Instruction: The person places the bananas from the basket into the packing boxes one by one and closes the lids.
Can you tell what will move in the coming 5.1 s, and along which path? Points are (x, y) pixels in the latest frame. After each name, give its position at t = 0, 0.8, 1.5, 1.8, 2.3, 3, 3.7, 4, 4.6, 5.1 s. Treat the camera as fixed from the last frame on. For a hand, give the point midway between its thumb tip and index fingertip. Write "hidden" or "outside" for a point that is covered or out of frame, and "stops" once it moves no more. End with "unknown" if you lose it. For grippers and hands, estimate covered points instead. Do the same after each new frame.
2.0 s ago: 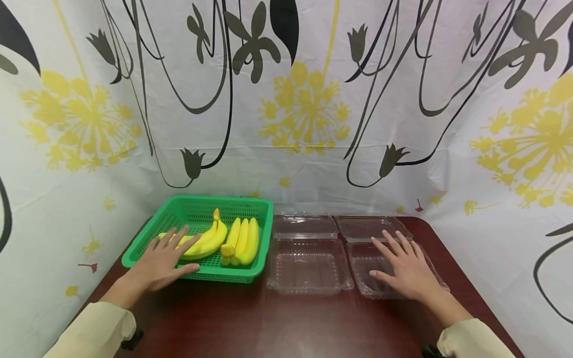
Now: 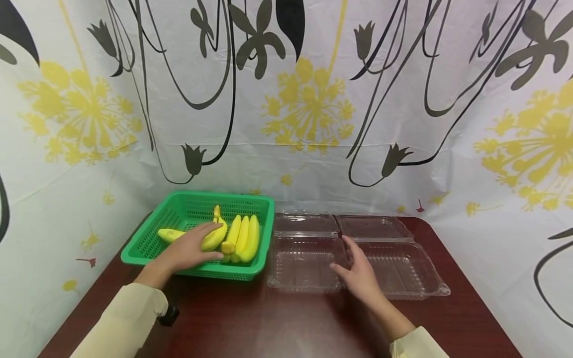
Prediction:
yellow banana bunch: (206, 239) (208, 236) (208, 237) (207, 237) (207, 232) (219, 219) (246, 218) (260, 219) (293, 221) (315, 225)
left hand: (228, 240) (220, 239) (216, 240) (215, 241) (216, 233) (229, 223) (255, 224) (267, 222) (300, 225) (319, 229)
right hand: (342, 250) (337, 256) (341, 266) (342, 268) stops

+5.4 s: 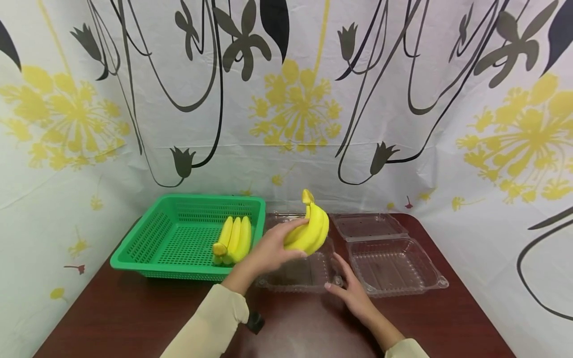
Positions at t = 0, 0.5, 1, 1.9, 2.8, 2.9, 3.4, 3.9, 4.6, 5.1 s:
yellow banana bunch: (307, 233) (308, 251) (308, 264) (310, 271) (314, 267) (314, 268) (311, 273) stops
clear plastic clamshell box: (301, 268) (301, 268) (301, 268) (301, 268) (301, 268) (301, 268) (301, 268) (304, 254) stops
left hand: (313, 236) (316, 250) (319, 261) (323, 273) (329, 268) (327, 264) (299, 243) (279, 243) (279, 247) (280, 248)
right hand: (336, 268) (335, 268) (335, 268) (334, 268) (343, 260) (345, 257) (346, 247) (343, 228) (341, 223) (347, 225)

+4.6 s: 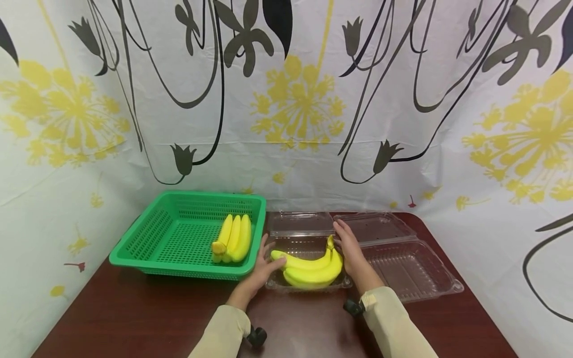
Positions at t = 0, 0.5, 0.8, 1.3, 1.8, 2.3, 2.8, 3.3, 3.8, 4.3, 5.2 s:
yellow banana bunch: (312, 271) (312, 271) (312, 271) (312, 271) (312, 271) (312, 271) (312, 271) (312, 271) (314, 266) (313, 254) (312, 250)
clear plastic clamshell box: (305, 258) (307, 257) (307, 255) (307, 254) (306, 256) (307, 258) (307, 262) (308, 267) (308, 258) (308, 248) (307, 245)
left hand: (280, 246) (281, 247) (281, 247) (281, 247) (277, 248) (278, 249) (276, 257) (274, 267) (279, 263) (280, 250) (280, 251)
right hand: (343, 222) (349, 224) (352, 225) (351, 224) (351, 225) (352, 222) (358, 227) (358, 241) (347, 246) (341, 244) (344, 242)

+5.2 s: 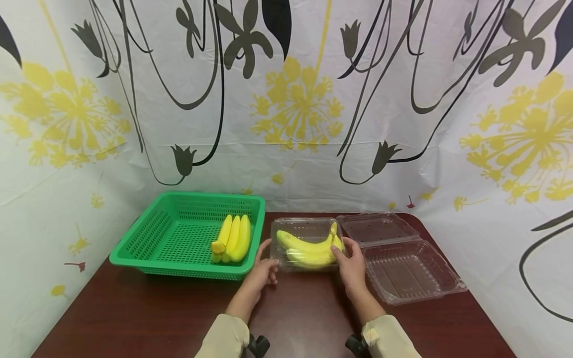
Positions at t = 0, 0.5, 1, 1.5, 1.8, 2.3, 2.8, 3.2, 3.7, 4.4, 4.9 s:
left hand: (280, 251) (279, 248) (280, 248) (280, 247) (280, 247) (280, 247) (280, 247) (280, 247) (280, 248) (291, 250) (285, 242)
right hand: (343, 242) (343, 240) (343, 239) (348, 244) (347, 244) (348, 245) (349, 244) (349, 243) (346, 244) (346, 242) (362, 235)

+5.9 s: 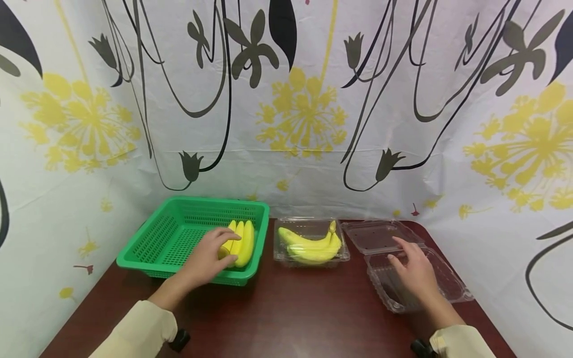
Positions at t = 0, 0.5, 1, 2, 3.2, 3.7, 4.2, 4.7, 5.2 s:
yellow banana bunch: (240, 243) (240, 243) (240, 243) (239, 244) (240, 222) (253, 216) (274, 217) (297, 222) (309, 234)
clear plastic clamshell box: (412, 270) (412, 270) (412, 270) (393, 272) (371, 272) stops
left hand: (245, 249) (233, 251) (231, 254) (233, 256) (230, 233) (241, 229) (259, 232) (281, 241) (293, 251)
right hand: (397, 247) (407, 248) (417, 250) (427, 260) (409, 260) stops

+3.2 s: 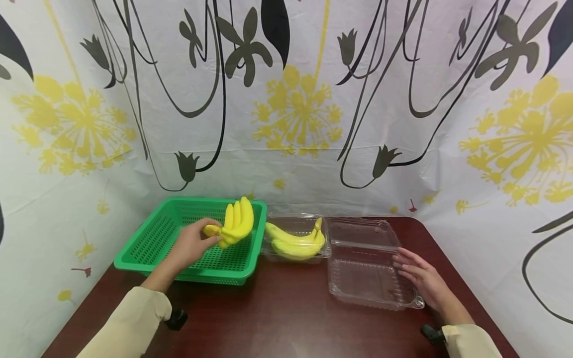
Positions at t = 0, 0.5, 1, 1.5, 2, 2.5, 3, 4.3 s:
yellow banana bunch: (235, 222) (248, 216) (269, 216) (291, 221) (303, 233) (323, 244) (340, 259) (342, 268)
left hand: (226, 233) (237, 229) (256, 231) (277, 240) (289, 249) (305, 261) (321, 272) (328, 273)

